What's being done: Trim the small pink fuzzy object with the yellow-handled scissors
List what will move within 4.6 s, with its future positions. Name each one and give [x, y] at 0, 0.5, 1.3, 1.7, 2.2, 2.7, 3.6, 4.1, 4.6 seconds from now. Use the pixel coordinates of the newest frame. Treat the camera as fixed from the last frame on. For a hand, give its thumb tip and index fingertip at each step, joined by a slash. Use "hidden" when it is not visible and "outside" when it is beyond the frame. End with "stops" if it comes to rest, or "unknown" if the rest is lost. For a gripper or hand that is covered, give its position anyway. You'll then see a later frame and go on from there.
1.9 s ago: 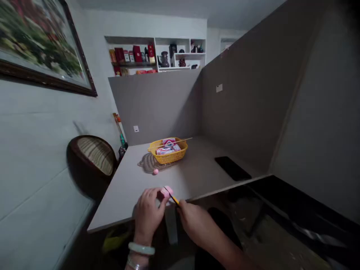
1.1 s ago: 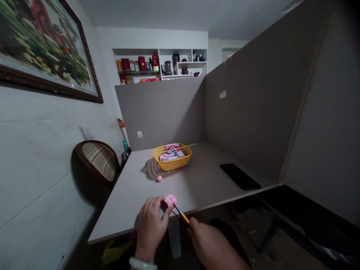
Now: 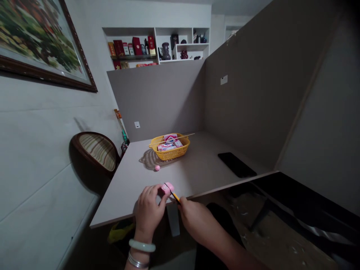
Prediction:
yellow-handled scissors: [175, 197] [178, 200] [175, 195] [174, 194] [174, 196] [176, 198] [177, 205] [180, 206] [176, 198]
right hand: [183, 207]/[182, 213] [185, 211]/[183, 216] [182, 207]/[181, 212] [182, 206]/[181, 210] [182, 206]/[180, 211] [183, 209]/[181, 213] [188, 219]/[183, 223] [190, 221]/[186, 227] [183, 210]/[181, 215]

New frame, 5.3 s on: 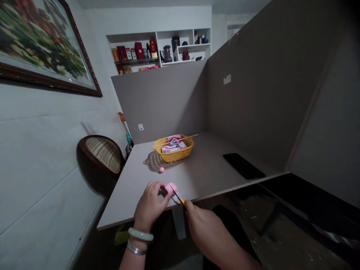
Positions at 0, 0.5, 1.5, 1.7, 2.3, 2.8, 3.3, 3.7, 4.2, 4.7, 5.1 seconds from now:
yellow-handled scissors: [181, 200] [177, 195] [182, 199] [181, 199] [176, 194] [176, 195] [177, 195] [180, 202] stops
right hand: [193, 215]/[183, 210] [191, 212]/[183, 211] [193, 213]/[187, 211] [194, 215]/[182, 204] [191, 210]/[179, 195] [191, 211]/[179, 196] [191, 211]/[178, 194] [196, 221]/[182, 202] stops

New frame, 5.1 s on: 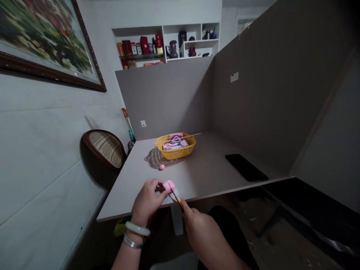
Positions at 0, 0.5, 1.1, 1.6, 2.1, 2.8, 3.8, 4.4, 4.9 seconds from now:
yellow-handled scissors: [178, 200] [178, 198] [174, 192] [174, 193] [174, 192] [175, 193] [174, 192] [179, 202] [180, 201]
right hand: [191, 217]/[180, 199] [191, 215]/[180, 198] [188, 209]/[176, 192] [187, 210]/[176, 192] [188, 210]/[177, 192] [186, 208]/[177, 193] [185, 206]/[176, 193] [190, 216]/[181, 201] [192, 218]/[182, 201]

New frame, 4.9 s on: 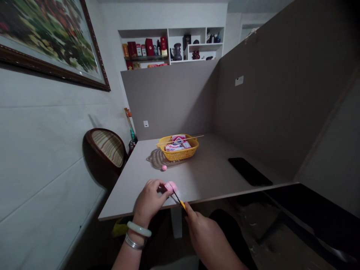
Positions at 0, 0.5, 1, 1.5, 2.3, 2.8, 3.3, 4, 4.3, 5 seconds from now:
yellow-handled scissors: [182, 203] [180, 198] [177, 195] [175, 193] [178, 195] [176, 194] [176, 194] [181, 200] [180, 200] [176, 195]
right hand: [194, 221]/[183, 203] [192, 214]/[182, 198] [189, 211]/[180, 196] [189, 210]/[179, 194] [189, 210]/[180, 196] [188, 209]/[179, 195] [189, 209]/[179, 195] [191, 213]/[181, 200] [188, 211]/[179, 199] [188, 209]/[179, 195]

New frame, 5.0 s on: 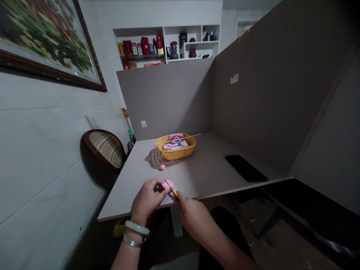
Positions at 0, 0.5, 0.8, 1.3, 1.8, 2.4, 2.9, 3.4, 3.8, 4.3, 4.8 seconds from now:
yellow-handled scissors: [175, 194] [180, 201] [179, 197] [179, 197] [180, 200] [187, 212] [184, 205] [183, 202] [182, 198] [179, 198] [179, 199]
right hand: [186, 207]/[177, 194] [191, 215]/[181, 200] [190, 210]/[181, 198] [188, 207]/[184, 210] [190, 213]/[186, 216] [196, 226]/[194, 233] [191, 218]/[191, 227] [189, 213]/[189, 222] [190, 209]/[189, 217] [189, 209]/[186, 216] [189, 212]/[184, 214]

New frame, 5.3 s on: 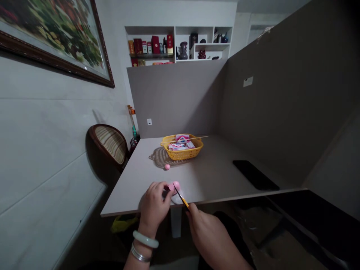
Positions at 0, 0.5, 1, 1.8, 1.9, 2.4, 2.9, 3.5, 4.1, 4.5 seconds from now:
yellow-handled scissors: [183, 200] [182, 197] [179, 194] [180, 194] [180, 194] [179, 194] [180, 194] [182, 195] [181, 193] [180, 193]
right hand: [194, 214]/[188, 216] [194, 216]/[187, 216] [192, 210]/[185, 209] [190, 209]/[184, 208] [191, 211]/[185, 211] [192, 211]/[185, 211] [191, 210]/[185, 209] [195, 211]/[188, 212] stops

